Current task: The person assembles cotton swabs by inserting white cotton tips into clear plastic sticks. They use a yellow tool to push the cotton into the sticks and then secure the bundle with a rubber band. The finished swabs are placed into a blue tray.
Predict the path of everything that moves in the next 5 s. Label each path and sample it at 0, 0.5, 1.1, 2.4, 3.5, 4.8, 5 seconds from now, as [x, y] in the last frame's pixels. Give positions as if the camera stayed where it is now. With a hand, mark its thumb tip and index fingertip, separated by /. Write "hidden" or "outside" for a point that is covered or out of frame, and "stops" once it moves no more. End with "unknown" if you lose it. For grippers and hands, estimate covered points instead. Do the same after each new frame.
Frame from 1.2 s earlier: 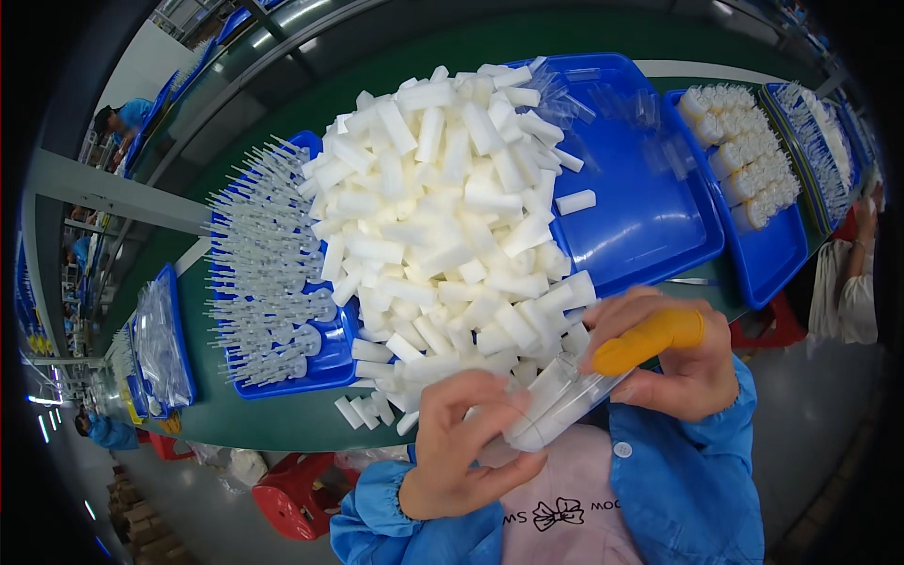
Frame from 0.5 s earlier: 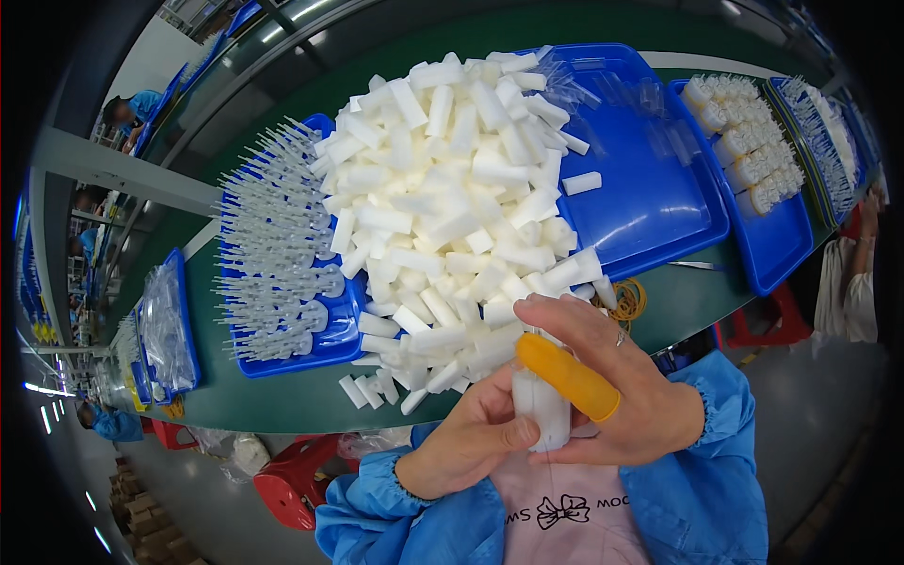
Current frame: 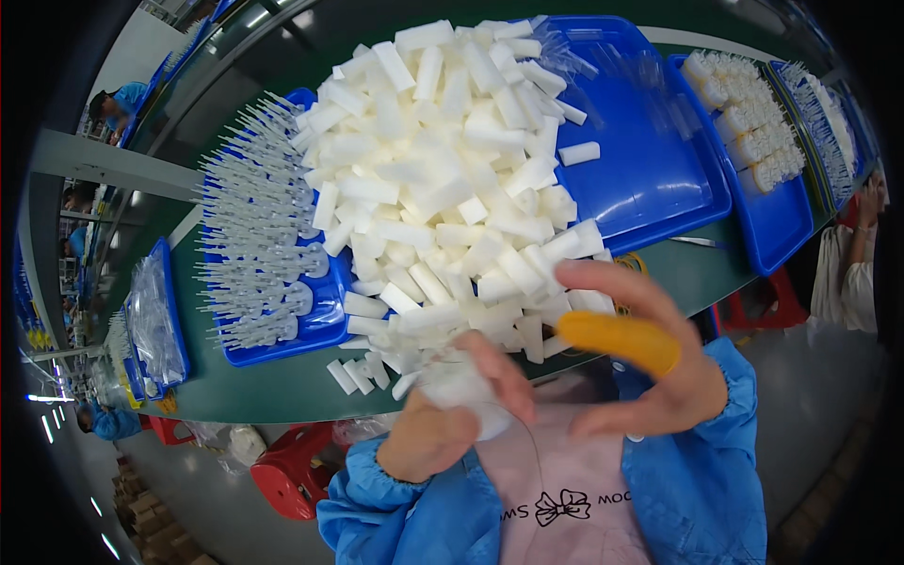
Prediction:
bundle of white swabs in clear plastic tubes: [460, 394] [384, 389] [387, 383] [551, 427] [538, 414] hidden hidden
yellow rubber band: hidden hidden [585, 358] [583, 404] [614, 383] hidden hidden
left hand: [455, 423]/[500, 349] [385, 414]/[393, 356] [398, 404]/[401, 352] [586, 458]/[584, 363] [573, 398]/[533, 336] [524, 345]/[593, 280] [522, 344]/[606, 270]
right hand: [579, 414]/[560, 352] [593, 369]/[592, 356] [603, 366]/[607, 347] [611, 404]/[614, 378] [663, 404]/[617, 336] [576, 392]/[540, 313] [559, 397]/[526, 314]

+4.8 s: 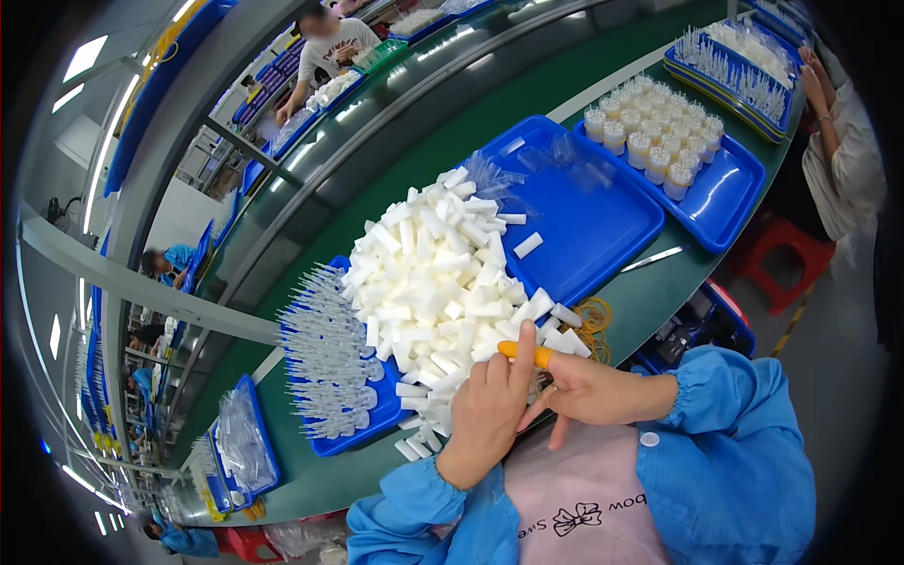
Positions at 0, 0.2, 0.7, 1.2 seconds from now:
bundle of white swabs in clear plastic tubes: hidden hidden [501, 366] [503, 389]
yellow rubber band: hidden hidden [527, 363] [506, 388]
left hand: [513, 384]/[525, 323] [510, 383]/[526, 314] [540, 375]/[502, 321] [475, 392]/[515, 342]
right hand: [545, 400]/[508, 357] [521, 400]/[496, 359] [561, 329]/[545, 330] [662, 271]/[665, 261]

